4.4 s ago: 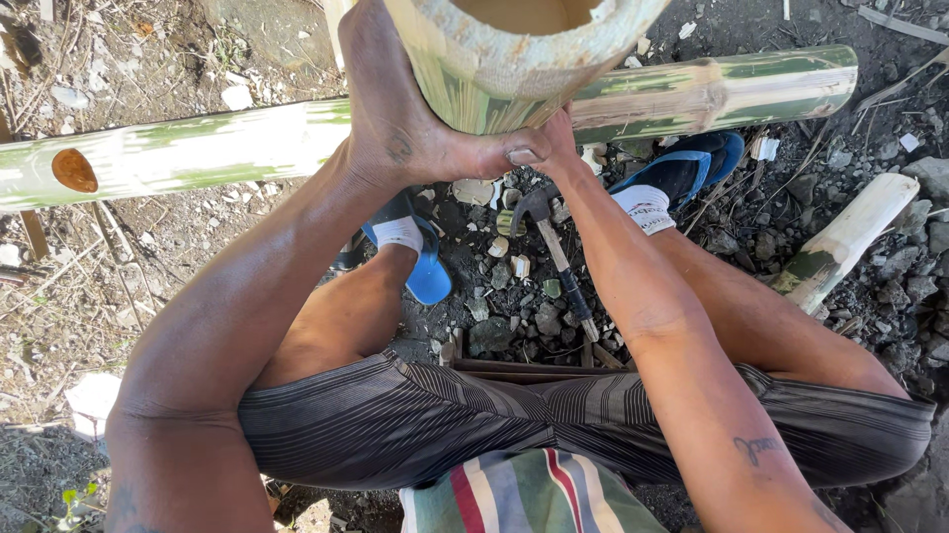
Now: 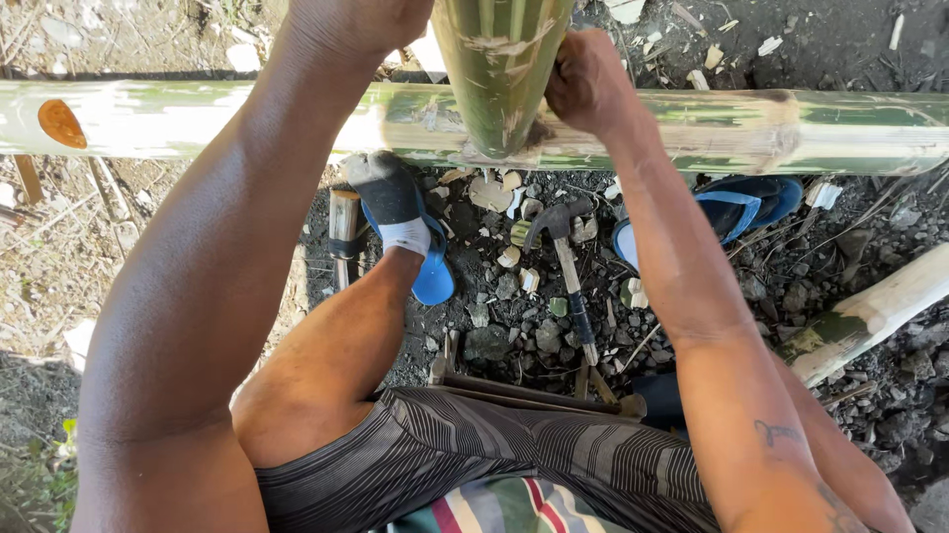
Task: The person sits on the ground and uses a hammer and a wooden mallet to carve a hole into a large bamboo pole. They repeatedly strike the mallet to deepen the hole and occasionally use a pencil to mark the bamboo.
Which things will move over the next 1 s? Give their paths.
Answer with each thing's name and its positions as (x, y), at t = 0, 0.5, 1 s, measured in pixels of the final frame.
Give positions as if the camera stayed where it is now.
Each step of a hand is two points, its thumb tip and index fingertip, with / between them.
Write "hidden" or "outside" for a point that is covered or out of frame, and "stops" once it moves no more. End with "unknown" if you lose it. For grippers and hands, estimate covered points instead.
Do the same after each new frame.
yellow pencil: hidden (575, 76) (605, 78)
right hand: (525, 58)/(513, 62) (548, 69)/(535, 66) (599, 64)/(586, 73)

